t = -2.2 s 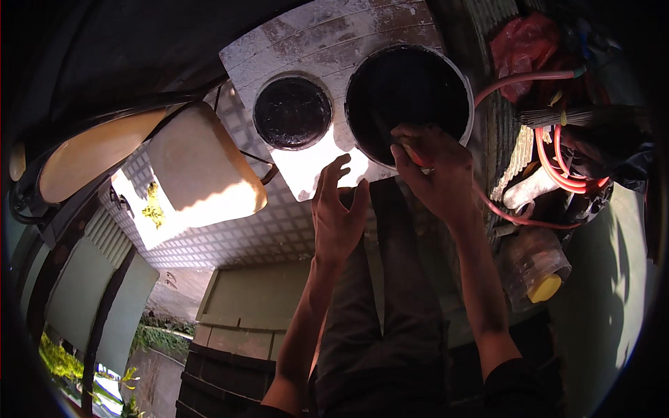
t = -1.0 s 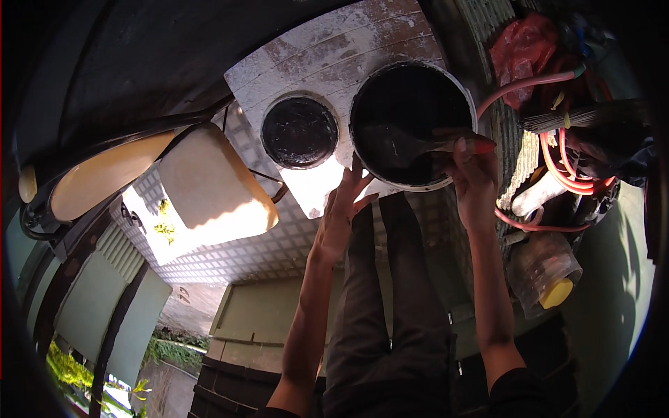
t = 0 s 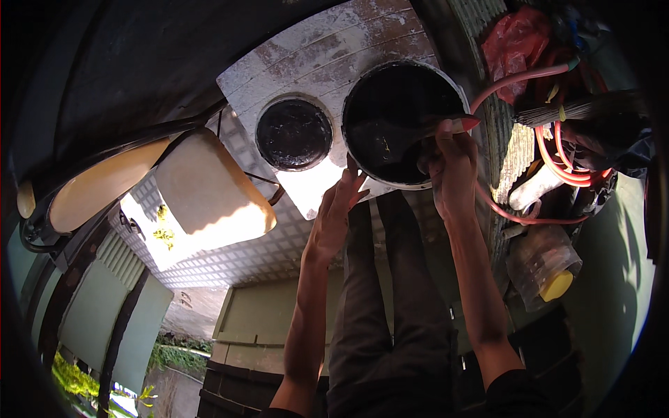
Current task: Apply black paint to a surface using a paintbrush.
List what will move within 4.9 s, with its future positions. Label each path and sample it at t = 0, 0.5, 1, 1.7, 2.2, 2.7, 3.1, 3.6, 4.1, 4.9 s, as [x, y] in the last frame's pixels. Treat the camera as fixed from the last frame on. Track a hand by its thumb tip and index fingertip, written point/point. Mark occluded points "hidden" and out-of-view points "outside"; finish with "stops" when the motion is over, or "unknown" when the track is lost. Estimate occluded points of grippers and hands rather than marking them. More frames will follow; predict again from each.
wide paintbrush with red-tipped wooden handle: [421, 133] [417, 128] [457, 141] [440, 145] [431, 141] [425, 144] [422, 131] [415, 127] [408, 124] [418, 127]
left hand: [341, 172]/[354, 156] [345, 172]/[359, 159] [329, 175]/[342, 147] [338, 181]/[348, 152] [343, 180]/[346, 151] [349, 193]/[346, 150] [353, 200]/[353, 150] [354, 203]/[356, 153] [364, 204]/[348, 149] [371, 214]/[353, 158]
right hand: [446, 119]/[426, 124] [435, 113]/[417, 114] [478, 137]/[469, 136] [439, 141]/[453, 145] [435, 132]/[445, 142] [440, 137]/[440, 146] [450, 114]/[434, 131] [441, 104]/[429, 133] [436, 101]/[420, 125] [432, 102]/[428, 129]

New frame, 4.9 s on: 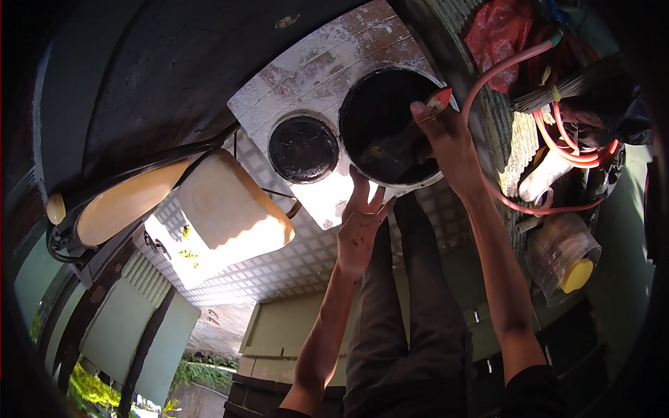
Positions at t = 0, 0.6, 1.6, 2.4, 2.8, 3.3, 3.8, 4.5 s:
wide paintbrush with red-tipped wooden handle: [409, 129] [405, 129] [597, 319] outside outside [591, 374] [593, 348] [580, 395]
right hand: [417, 103]/[420, 130] [410, 101]/[412, 125] [588, 345]/[587, 339] outside outside [506, 372]/[509, 369] [517, 310]/[523, 306] [503, 278]/[515, 280]

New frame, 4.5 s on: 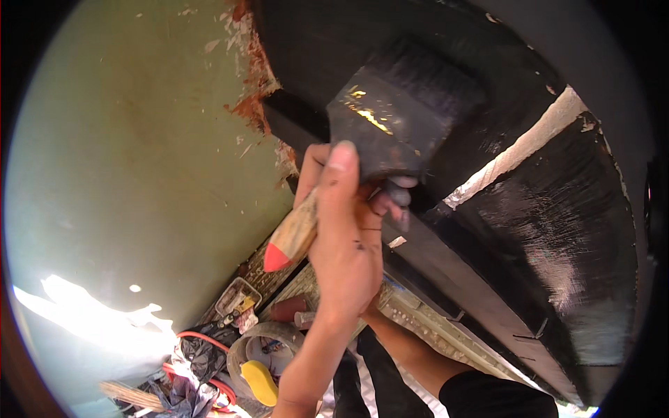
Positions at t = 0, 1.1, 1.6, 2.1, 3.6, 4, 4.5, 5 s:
wide paintbrush with red-tipped wooden handle: [361, 162] [416, 190] [426, 175] [362, 198] [299, 146] [305, 142] [297, 133] [203, 128]
left hand: [322, 156]/[361, 141] [403, 190]/[411, 186] [410, 171]/[425, 164] [343, 200]/[358, 191] [275, 148]/[292, 136] [295, 137]/[307, 130] [288, 123]/[295, 120] [182, 134]/[196, 127]
right hand: [363, 296]/[360, 273] [359, 296]/[357, 273] [363, 289]/[369, 278] [342, 304]/[343, 275] [353, 310]/[358, 274] stops

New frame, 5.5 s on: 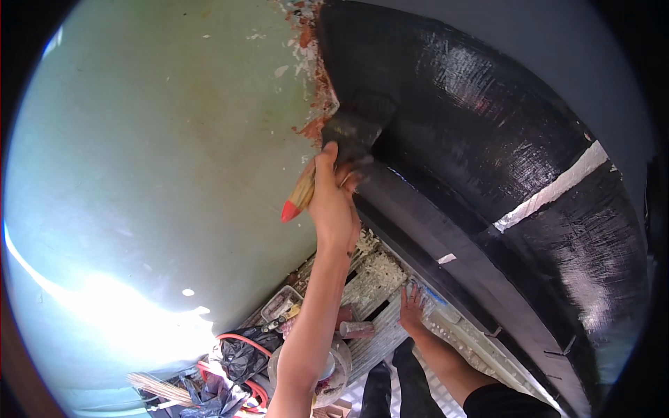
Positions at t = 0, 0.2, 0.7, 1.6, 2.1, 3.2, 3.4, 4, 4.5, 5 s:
wide paintbrush with red-tipped wooden handle: [337, 152] [317, 154] [280, 71] [328, 151] [325, 163] [403, 215] [415, 229] [457, 254] [466, 243] [479, 212]
left hand: [322, 149]/[332, 141] [311, 149]/[319, 143] [268, 54]/[288, 49] [315, 142]/[326, 132] [314, 161]/[321, 152] [381, 214]/[400, 233] [410, 225]/[413, 247] [440, 256]/[450, 269] [443, 246]/[446, 248] [462, 217]/[471, 207]

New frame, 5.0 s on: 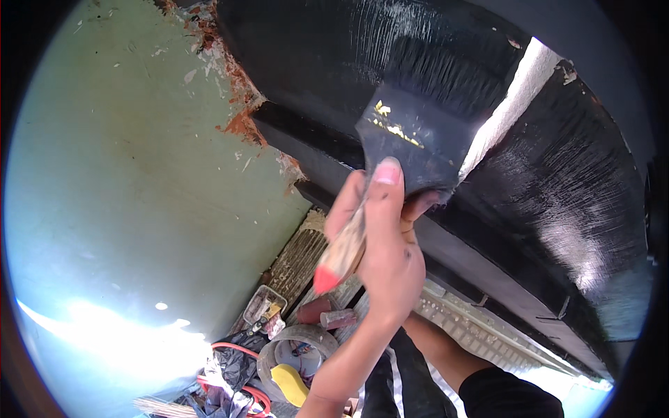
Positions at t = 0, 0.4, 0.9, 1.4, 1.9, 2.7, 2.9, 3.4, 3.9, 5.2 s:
wide paintbrush with red-tipped wooden handle: [397, 172] [349, 170] [385, 137] [361, 125] [304, 111] [311, 146] [283, 160] [290, 166] [275, 151] [251, 129]
left hand: [373, 181]/[390, 170] [324, 179]/[343, 165] [351, 155]/[369, 142] [325, 138]/[351, 126] [272, 116]/[286, 105] [296, 134]/[315, 137] [261, 140]/[295, 148] [274, 150]/[296, 164] [260, 144]/[282, 160] [232, 124]/[262, 135]
right hand: [386, 291]/[381, 271] [381, 290]/[378, 268] [382, 289]/[380, 268] [379, 287]/[384, 270] [379, 300]/[376, 270] stops

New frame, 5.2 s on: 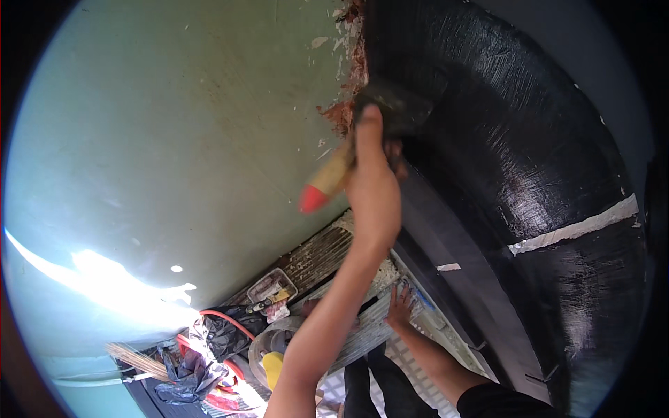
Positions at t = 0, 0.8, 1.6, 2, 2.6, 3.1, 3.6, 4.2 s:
wide paintbrush with red-tipped wooden handle: [374, 131] [372, 164] [341, 142] [394, 140] [397, 179] [429, 207] [443, 230] [440, 264]
left hand: [358, 117]/[380, 140] [384, 145]/[378, 176] [332, 122]/[359, 145] [411, 116]/[416, 147] [387, 165]/[397, 161] [430, 192]/[440, 219] [435, 225]/[444, 236] [436, 261]/[440, 265]

